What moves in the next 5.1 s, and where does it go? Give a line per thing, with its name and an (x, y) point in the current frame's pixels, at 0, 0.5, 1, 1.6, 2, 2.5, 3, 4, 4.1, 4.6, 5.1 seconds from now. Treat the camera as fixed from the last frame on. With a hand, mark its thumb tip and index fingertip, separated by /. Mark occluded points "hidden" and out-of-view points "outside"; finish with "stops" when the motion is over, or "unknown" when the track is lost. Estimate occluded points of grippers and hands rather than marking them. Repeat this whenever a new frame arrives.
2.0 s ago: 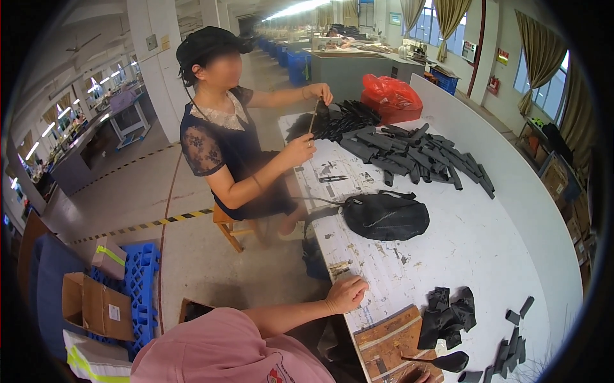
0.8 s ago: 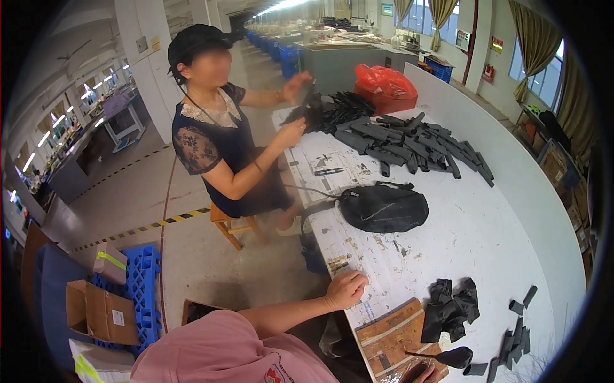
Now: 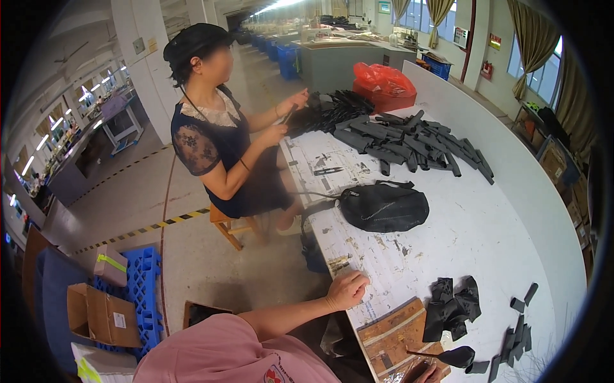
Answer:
right hand: (434, 363)/(433, 362) (433, 366)/(434, 364) (432, 370)/(429, 371) (427, 367)/(427, 369) (431, 364)/(426, 370) (431, 363)/(427, 370) (432, 363)/(427, 371) (428, 364)/(424, 369) (426, 364)/(424, 368) (425, 365)/(423, 368) (421, 367)/(422, 367)

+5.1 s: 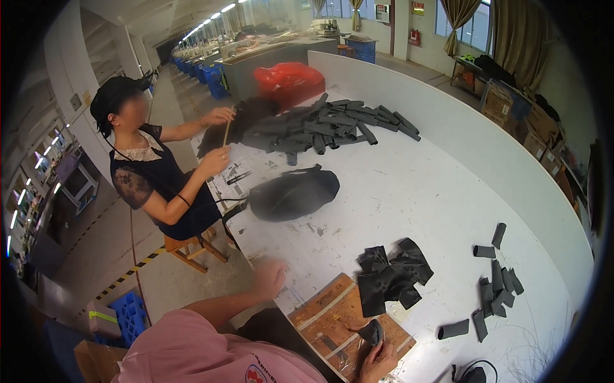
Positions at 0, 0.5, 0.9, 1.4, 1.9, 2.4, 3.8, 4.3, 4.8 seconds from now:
dark grey fabric sleeve: (372, 333) (373, 333) (373, 336) (379, 330) (371, 327) (377, 336) (364, 319) (364, 324) (471, 281)
left hand: (280, 271)/(283, 268) (283, 271)/(285, 268) (283, 273)/(286, 270) (324, 289)/(331, 283) (373, 318)/(379, 317) (381, 337)/(386, 332) (355, 303)/(369, 304) (367, 324)/(372, 322) (337, 301)/(345, 297)
right hand: (379, 342)/(382, 342) (382, 343)/(383, 342) (381, 345)/(384, 345) (379, 343)/(381, 346) (363, 334)/(376, 326) (363, 335)/(369, 338) (360, 333)/(372, 329) (357, 332)/(367, 328) (479, 289)/(452, 294)

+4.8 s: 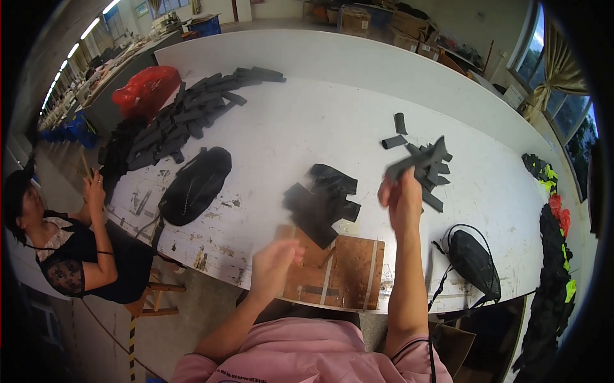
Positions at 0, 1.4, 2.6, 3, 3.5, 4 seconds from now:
dark grey fabric sleeve: hidden (348, 269) (346, 279) (344, 274) (351, 280) (356, 306)
left hand: (293, 250)/(297, 244) (350, 280)/(345, 276) (348, 287)/(344, 283) (347, 287)/(343, 282) (337, 280)/(339, 267) (349, 321)/(368, 294)
right hand: (411, 169)/(389, 187) (346, 291)/(358, 269) (354, 288)/(357, 283) (357, 289)/(356, 284) (352, 288)/(350, 289) (362, 294)/(353, 290)

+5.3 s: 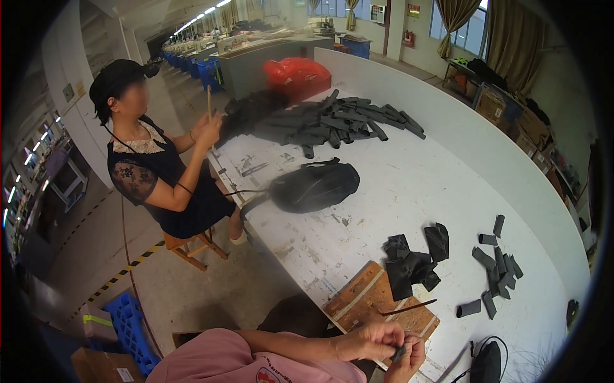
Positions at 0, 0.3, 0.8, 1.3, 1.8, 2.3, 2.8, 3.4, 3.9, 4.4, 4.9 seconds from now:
dark grey fabric sleeve: (397, 352) (393, 355) (393, 347) (392, 365) (417, 291) (418, 287) (416, 302) (418, 300) (411, 307) (413, 305) (408, 297)
left hand: (392, 351)/(403, 340) (385, 359)/(411, 342) (391, 343)/(397, 341) (395, 350)/(416, 346) (406, 279)/(417, 276) (403, 276)/(414, 273) (416, 302)/(424, 291) (421, 313)/(429, 304) (416, 317)/(421, 310) (424, 309)/(427, 309) (404, 280)/(411, 283)
right hand: (406, 343)/(400, 343) (405, 349)/(400, 346) (406, 348)/(404, 348) (418, 343)/(411, 346) (430, 289)/(422, 297) (425, 288)/(417, 294) (428, 298)/(417, 305) (403, 311)/(407, 317) (395, 316)/(396, 318) (396, 311)/(401, 305) (399, 308)/(407, 310)

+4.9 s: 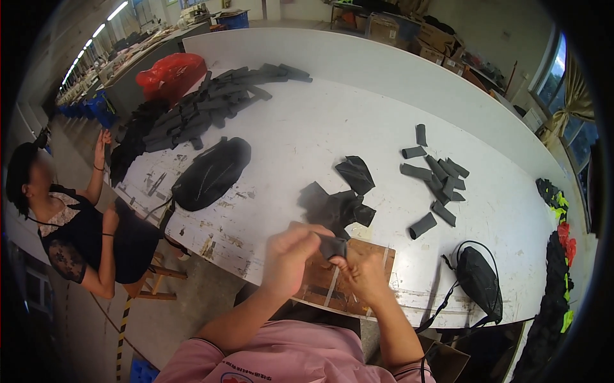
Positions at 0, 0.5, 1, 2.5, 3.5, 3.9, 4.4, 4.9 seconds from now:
dark grey fabric sleeve: hidden hidden hidden (384, 198) (360, 278) (357, 280) (355, 278) (350, 273)
left hand: (312, 234)/(323, 234) (340, 244)/(343, 239) (334, 239)/(338, 237) (317, 301)/(320, 298) (331, 293)/(336, 288) (331, 292)/(334, 290) (331, 297)/(330, 297) (326, 289)/(327, 284)
right hand: (331, 260)/(344, 258) (335, 259)/(346, 256) (333, 259)/(345, 258) (388, 209)/(384, 212) (353, 280)/(346, 280) (351, 279)/(343, 281) (347, 282)/(337, 283) (343, 284)/(342, 278)

